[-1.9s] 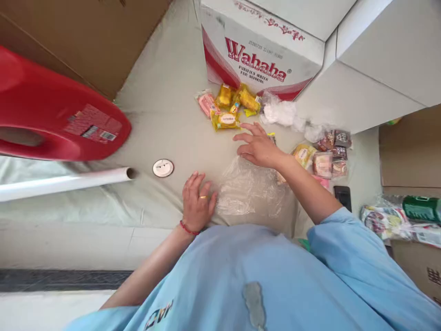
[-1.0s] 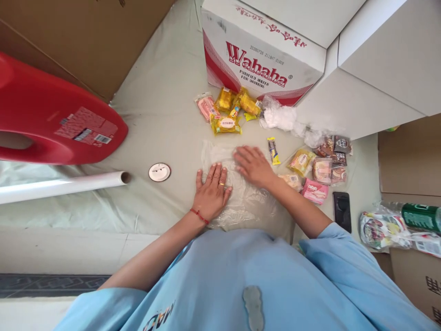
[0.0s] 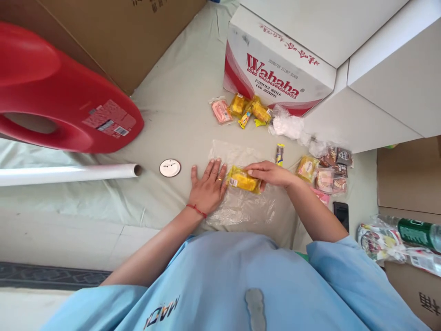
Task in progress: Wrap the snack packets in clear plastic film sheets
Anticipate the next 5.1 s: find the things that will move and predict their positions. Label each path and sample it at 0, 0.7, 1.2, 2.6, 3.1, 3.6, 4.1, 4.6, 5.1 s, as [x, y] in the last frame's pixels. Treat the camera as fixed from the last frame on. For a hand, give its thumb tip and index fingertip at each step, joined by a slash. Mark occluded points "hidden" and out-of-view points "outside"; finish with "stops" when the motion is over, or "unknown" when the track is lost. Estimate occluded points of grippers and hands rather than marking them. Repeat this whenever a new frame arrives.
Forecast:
yellow cake packet: [245, 180] [261, 178] [238, 185] [240, 185] [228, 185] [237, 188] [239, 187] [228, 182] [242, 178]
clear plastic film sheet: [241, 187] [241, 187] [241, 187] [238, 177] [224, 185] [240, 187] [246, 188] [228, 182] [242, 178]
left hand: [226, 182]/[228, 165] [219, 182]/[220, 164] [212, 205]/[218, 183] [232, 191]/[238, 184] [190, 180]/[197, 174] [229, 189]/[228, 189] [235, 203]/[242, 187] [231, 210]/[236, 195] [216, 209]/[221, 205]
right hand: [245, 171]/[240, 178] [265, 186]/[259, 171] [252, 211]/[246, 197] [240, 161]/[239, 160] [241, 194]/[226, 192] [239, 204]/[230, 198] [263, 193]/[262, 188] [224, 185]/[223, 184] [245, 183]/[238, 172]

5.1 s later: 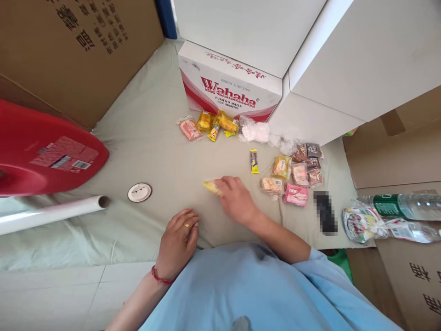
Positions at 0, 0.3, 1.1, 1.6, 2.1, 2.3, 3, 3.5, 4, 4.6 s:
yellow cake packet: [213, 187] [275, 162] [263, 161] stops
clear plastic film sheet: [213, 187] [275, 162] [263, 161] stops
clear plastic film sheet: [274, 141] [274, 141] [275, 138] [267, 164] [240, 189] [237, 183] [231, 189] [229, 181] [226, 182] [231, 177]
left hand: [195, 225]/[202, 220] [190, 224]/[196, 220] [191, 221]/[196, 218] [208, 203]/[208, 197] [227, 194]/[222, 191] [222, 188]/[222, 199] [236, 195]/[233, 199] [218, 188]/[211, 189] [212, 185]/[205, 189] [221, 186]/[219, 186]
right hand: [221, 192]/[214, 182] [281, 157]/[275, 150] [276, 141]/[276, 134] [272, 168]/[275, 166] [258, 183]/[260, 182] [255, 181]/[255, 181] [240, 195]/[238, 189] [248, 188]/[250, 188] [246, 188]/[248, 190] [231, 193]/[229, 195]

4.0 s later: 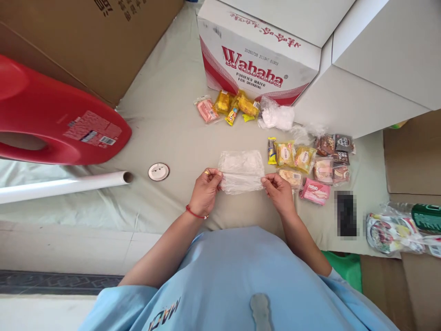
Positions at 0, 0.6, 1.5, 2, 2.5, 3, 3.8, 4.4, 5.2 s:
yellow cake packet: [247, 106] [247, 106] [247, 106] [247, 106] [247, 106] [247, 106] [247, 106] [244, 104] [227, 173]
clear plastic film sheet: [241, 171] [247, 166] [241, 167] [241, 185] [223, 176] [231, 172] stops
left hand: [226, 173]/[219, 176] [236, 175]/[233, 174] [199, 164]/[194, 171] [204, 171]/[200, 176] [189, 192]/[177, 186] [219, 181]/[224, 171] [223, 172]/[221, 154] [219, 175]/[216, 156] [215, 175]/[215, 157]
right hand: [262, 179]/[263, 182] [246, 183]/[243, 185] [272, 182]/[272, 182] [292, 173]/[291, 174] [264, 169]/[261, 167] [246, 195]/[238, 182] [256, 198]/[254, 181] [246, 115]/[248, 99] [232, 183]/[227, 170]

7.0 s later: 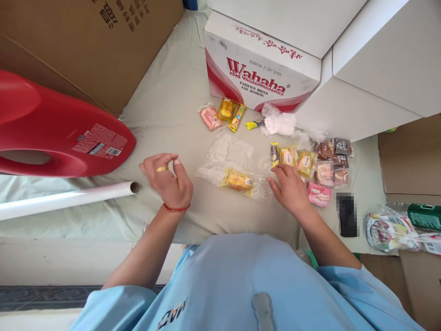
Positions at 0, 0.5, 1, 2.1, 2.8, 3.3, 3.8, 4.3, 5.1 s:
yellow cake packet: [238, 181] [240, 180] [233, 180] [235, 180] [232, 174] [276, 203] [284, 197] [280, 202] [280, 202]
clear plastic film sheet: [234, 169] [238, 172] [226, 179] [236, 180] [232, 174] [276, 203] [285, 197] [280, 202] [280, 202]
clear plastic film sheet: [302, 139] [302, 139] [302, 139] [302, 139] [302, 139] [302, 139] [302, 139] [303, 140] [256, 184]
left hand: [180, 163]/[183, 158] [231, 183]/[238, 176] [199, 169]/[199, 157] [239, 197]/[245, 189] [220, 205]/[226, 201] [243, 209]/[251, 205] [273, 213]/[287, 210] [264, 205]/[273, 203] [254, 187]/[243, 178]
right hand: [270, 177]/[269, 170] [244, 157]/[243, 157] [243, 193]/[228, 185] [248, 183]/[244, 182] [236, 181]/[233, 173] [280, 202]/[275, 202] [303, 169]/[294, 167] [309, 136]/[304, 139] [271, 172]/[266, 172]

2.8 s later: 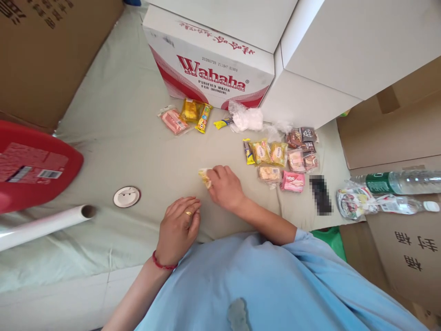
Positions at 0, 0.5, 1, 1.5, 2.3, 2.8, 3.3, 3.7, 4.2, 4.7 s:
yellow cake packet: [206, 177] [257, 197] [263, 190] [259, 195] stops
clear plastic film sheet: [206, 177] [257, 197] [264, 190] [259, 195] stops
clear plastic film sheet: [273, 132] [273, 132] [273, 132] [272, 132] [230, 183] [217, 188] [228, 174] [209, 185] [207, 199] [212, 183]
left hand: [197, 211]/[203, 205] [222, 210]/[230, 204] [254, 207]/[268, 202] [242, 202]/[251, 198] [227, 185]/[217, 179] [179, 182]/[166, 171] [202, 171]/[206, 171] [187, 216]/[194, 213] [196, 197]/[193, 189] [193, 182]/[187, 168]
right hand: [211, 183]/[208, 175] [260, 195]/[255, 197] [275, 160]/[267, 160] [276, 128]/[273, 132] [242, 168]/[239, 169] [252, 175]/[248, 175] [260, 162]/[259, 162] [257, 172]/[255, 176] [226, 184]/[220, 176] [245, 148]/[245, 150]

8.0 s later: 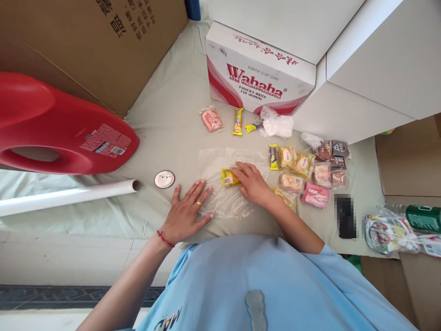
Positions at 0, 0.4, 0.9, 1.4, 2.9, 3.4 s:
clear plastic film sheet: [231, 182] [231, 182] [232, 173] [231, 167] [219, 172] [227, 176]
left hand: [211, 212]/[212, 188] [203, 206]/[209, 193] [200, 173]/[199, 183] [201, 169]/[198, 182] [225, 183]/[231, 177] [193, 168]/[195, 165]
right hand: [243, 185]/[230, 170] [252, 211]/[245, 205] [255, 162]/[252, 160] [265, 171]/[260, 158] [229, 171]/[227, 172] [235, 187]/[220, 181]

